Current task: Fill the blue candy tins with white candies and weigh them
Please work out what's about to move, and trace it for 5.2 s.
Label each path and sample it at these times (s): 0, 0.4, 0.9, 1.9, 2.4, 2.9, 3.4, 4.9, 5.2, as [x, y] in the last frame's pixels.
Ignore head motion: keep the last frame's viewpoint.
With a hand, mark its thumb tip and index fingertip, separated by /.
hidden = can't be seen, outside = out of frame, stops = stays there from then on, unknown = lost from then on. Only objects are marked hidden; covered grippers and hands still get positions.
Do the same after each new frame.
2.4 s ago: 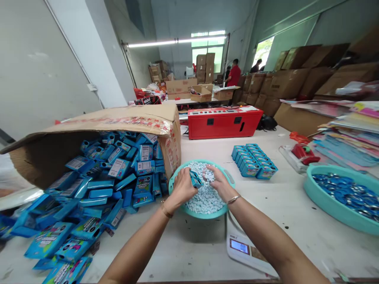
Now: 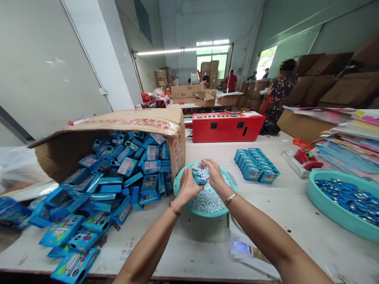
blue candy tin: [198, 173] [198, 174] [191, 175] [199, 183] [198, 180] [200, 179] [193, 179] [195, 178] [189, 178]
blue candy tin: [200, 180] [201, 180] [193, 181] [202, 187] [200, 183] [202, 183] [194, 183] [196, 184] [190, 186]
left hand: [202, 185]/[196, 170] [204, 185]/[197, 171] [200, 188]/[189, 171] [203, 191]/[196, 174] [203, 188]/[196, 172] [205, 189]/[197, 173] [199, 191]/[190, 172] [203, 190]/[193, 174] [198, 191]/[187, 173]
right hand: [202, 160]/[203, 162] [201, 158]/[203, 159] [205, 182]/[203, 178] [213, 157]/[213, 159] [208, 156]/[208, 159] [210, 156]/[211, 159] [219, 170]/[219, 168] [212, 159]/[206, 162] [200, 194]/[201, 187]

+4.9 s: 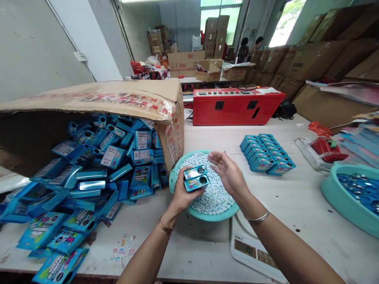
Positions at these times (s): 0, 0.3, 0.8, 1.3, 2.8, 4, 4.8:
blue candy tin: [195, 172] [188, 174] [194, 190] [200, 216] [267, 209] [266, 212] [266, 219]
blue candy tin: [197, 183] [189, 187] [189, 208] [189, 236] [268, 225] [197, 235] [197, 235]
handful of white candies: hidden hidden [217, 176] [215, 175] [327, 218] [330, 211] hidden
left hand: [205, 190]/[192, 169] [199, 195]/[185, 169] [193, 225]/[187, 180] [186, 266]/[199, 198] [274, 243]/[272, 220] [204, 245]/[191, 214] [260, 224]/[259, 211]
right hand: [219, 152]/[210, 155] [200, 188]/[201, 180] [213, 168]/[214, 168] [215, 167]/[214, 167] [321, 203]/[327, 208] [328, 194]/[333, 201] [225, 161]/[225, 158]

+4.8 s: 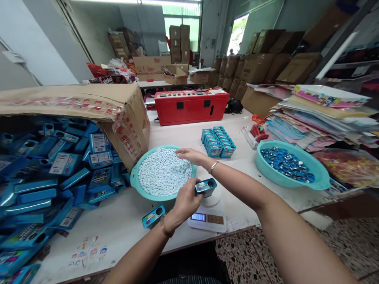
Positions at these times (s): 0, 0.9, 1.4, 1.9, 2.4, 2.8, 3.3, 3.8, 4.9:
blue candy tin: [205, 188] [163, 160] [160, 159] [181, 166] [211, 182] [208, 184] [208, 184] [210, 182] [216, 155]
handful of white candies: hidden hidden hidden [207, 163] [242, 181] [249, 188] [245, 182] [238, 173] [256, 190]
left hand: [202, 193]/[202, 184] [160, 166]/[166, 153] [159, 164]/[165, 151] [180, 171]/[178, 153] [207, 188]/[211, 175] [199, 176]/[193, 147] [199, 183]/[195, 158] [208, 189]/[207, 165] [186, 168]/[177, 147]
right hand: [176, 150]/[177, 148] [169, 159]/[168, 159] unknown

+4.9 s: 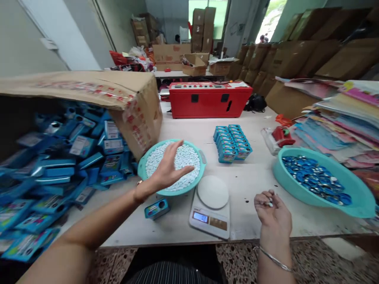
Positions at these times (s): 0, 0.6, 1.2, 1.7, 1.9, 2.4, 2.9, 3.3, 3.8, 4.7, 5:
blue candy tin: [157, 209] [156, 213] [146, 215] [196, 192] [213, 185] [202, 183] [198, 182] stops
handful of white candies: hidden hidden [178, 164] [180, 157] [183, 154] [186, 151] [179, 155] [188, 156] [229, 173] stops
left hand: [192, 168]/[185, 144] [159, 218]/[157, 208] [156, 221]/[156, 207] [199, 196]/[199, 184] [211, 190]/[215, 179] [200, 189]/[199, 174] [158, 210]/[158, 203] [152, 212]/[152, 206] [155, 215]/[154, 210] stops
right hand: [268, 192]/[272, 193] [161, 174]/[166, 164] [178, 153]/[174, 157] [170, 155]/[172, 155] [174, 148]/[175, 150] [180, 143]/[181, 144] [183, 145]/[179, 148] [189, 144]/[188, 148] [234, 155]/[230, 164] [235, 159]/[229, 167] [235, 159]/[230, 167]

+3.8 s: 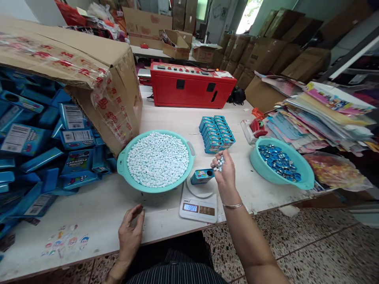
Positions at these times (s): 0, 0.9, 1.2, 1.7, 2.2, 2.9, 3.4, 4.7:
blue candy tin: [203, 176] [203, 176] [203, 176] [203, 176] [203, 176] [203, 176] [203, 176] [223, 180]
handful of white candies: [220, 163] [219, 166] [219, 165] [219, 165] [226, 164] [220, 167] [237, 165] [260, 195]
left hand: [144, 212]/[141, 206] [143, 211]/[140, 206] [143, 211]/[141, 206] [143, 211]/[141, 206] [143, 211]/[141, 206] [144, 212]/[142, 206] [143, 213]/[142, 207] [210, 170]/[209, 170]
right hand: [225, 146]/[221, 155] [227, 150]/[221, 157] [227, 150]/[221, 158] [226, 151]/[221, 159] [236, 149]/[228, 160] [230, 151]/[224, 160] [240, 155]/[239, 162] [262, 186]/[261, 192]

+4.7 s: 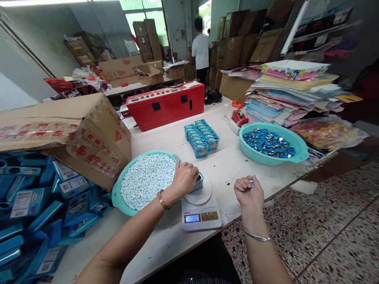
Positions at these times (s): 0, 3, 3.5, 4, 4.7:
blue candy tin: [198, 182] hidden hidden [213, 148] [213, 148]
blue candy tin: hidden [121, 255] [121, 255] [121, 255] [134, 278]
blue candy tin: hidden outside outside [102, 262] outside
handful of white candies: [251, 183] hidden hidden [206, 188] [196, 188]
left hand: [197, 175]/[197, 176] outside outside [117, 270]/[81, 268] outside/[129, 257]

